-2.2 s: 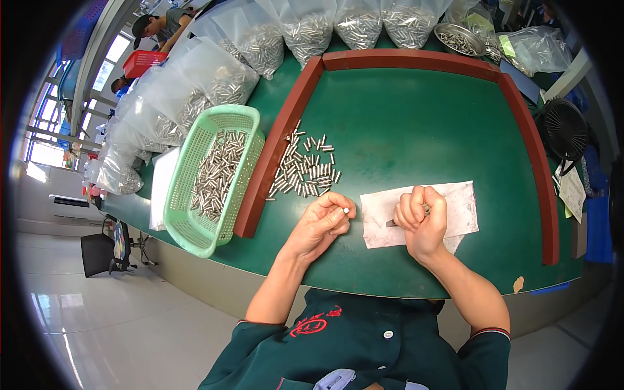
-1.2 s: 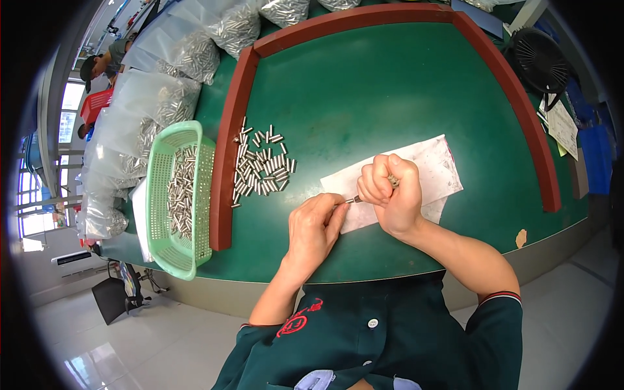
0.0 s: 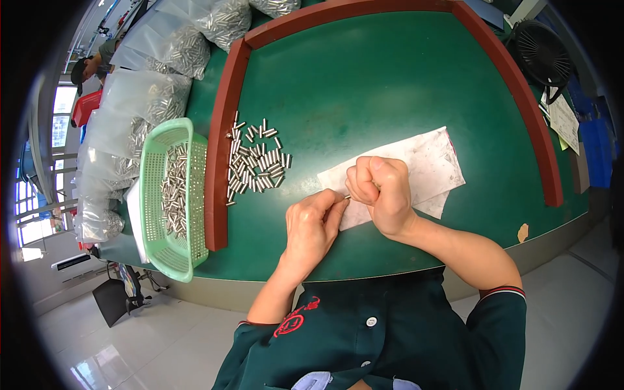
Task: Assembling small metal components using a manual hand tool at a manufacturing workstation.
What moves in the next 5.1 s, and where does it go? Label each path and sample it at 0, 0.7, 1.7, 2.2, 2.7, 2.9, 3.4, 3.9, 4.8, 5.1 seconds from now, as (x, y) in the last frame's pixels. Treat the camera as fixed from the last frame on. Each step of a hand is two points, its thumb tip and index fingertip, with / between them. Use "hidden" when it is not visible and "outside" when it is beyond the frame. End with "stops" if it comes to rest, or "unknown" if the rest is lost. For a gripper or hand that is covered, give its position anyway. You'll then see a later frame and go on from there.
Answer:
small silver metal pin: (346, 198) (320, 197) hidden hidden hidden hidden hidden hidden hidden hidden
small silver metal pin: (289, 161) (289, 161) (310, 183) (321, 195) (321, 196) (305, 192) hidden hidden hidden hidden
small silver metal pin: (279, 181) (279, 181) (279, 181) (279, 181) (279, 181) (279, 181) (280, 180) (292, 193) (348, 202) (349, 200)
left hand: (341, 203)/(336, 203) (312, 198)/(315, 191) (295, 160)/(288, 163) (313, 199)/(318, 193) (312, 198)/(319, 192) (297, 192)/(313, 188) (283, 186)/(272, 189) (283, 190)/(286, 192) (339, 200)/(340, 197) (340, 202)/(334, 197)
right hand: (369, 160)/(376, 195) (379, 151)/(385, 189) (378, 156)/(386, 190) (379, 153)/(386, 189) stops

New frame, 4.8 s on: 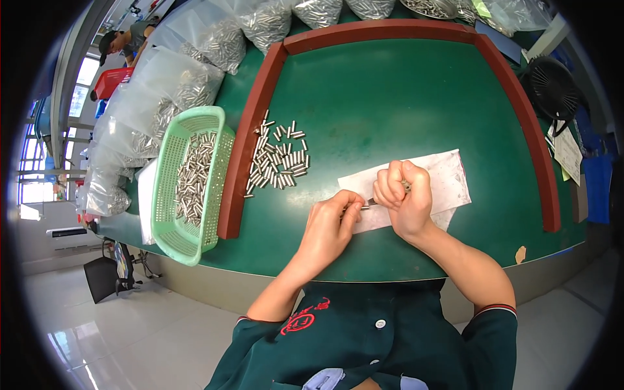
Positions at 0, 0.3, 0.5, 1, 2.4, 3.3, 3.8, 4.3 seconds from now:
small silver metal pin: (364, 208) (364, 206) (362, 205) (363, 206) (335, 194) hidden hidden hidden
small silver metal pin: (299, 173) (299, 173) (299, 173) (299, 173) (299, 173) (323, 188) (337, 198) (340, 203)
left hand: (356, 205)/(356, 203) (355, 207)/(351, 202) (356, 210)/(350, 207) (355, 208)/(351, 206) (328, 192)/(340, 189) (307, 180)/(298, 177) (332, 202)/(333, 194) (336, 205)/(338, 200)

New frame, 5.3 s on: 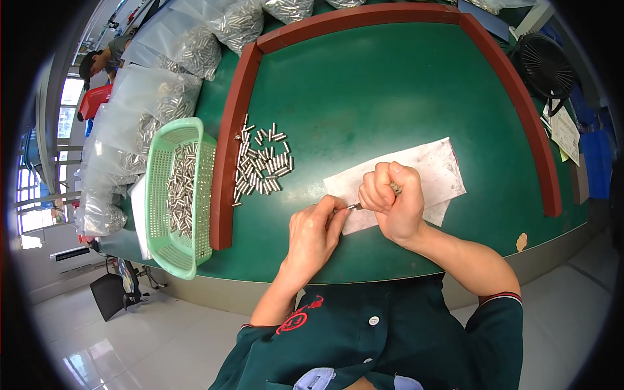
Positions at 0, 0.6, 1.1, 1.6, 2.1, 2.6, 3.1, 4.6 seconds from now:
small silver metal pin: (351, 207) (351, 208) (328, 205) (329, 208) hidden hidden hidden hidden
small silver metal pin: (291, 163) (291, 163) (291, 163) (291, 163) (291, 163) (291, 163) (297, 170) (324, 120)
left hand: (343, 211)/(337, 211) (343, 211)/(338, 213) (321, 207)/(326, 207) (320, 207)/(327, 203) (283, 183)/(286, 193) (292, 179)/(286, 180) (292, 181)/(282, 184) (319, 207)/(319, 202)

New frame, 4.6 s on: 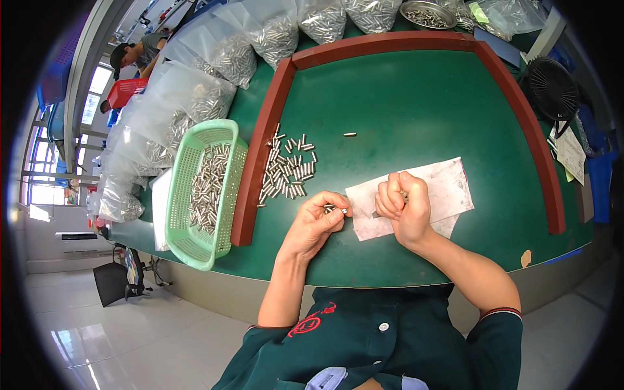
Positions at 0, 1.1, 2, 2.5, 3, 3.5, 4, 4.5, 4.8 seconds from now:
small silver metal pin: hidden hidden (344, 191) (361, 203) (362, 201) (362, 220) stops
left hand: (340, 212)/(340, 208) (278, 137)/(279, 130) (343, 196)/(340, 196) (356, 207)/(354, 203) (356, 207)/(354, 203) (356, 226)/(352, 222) (359, 224)/(355, 223) stops

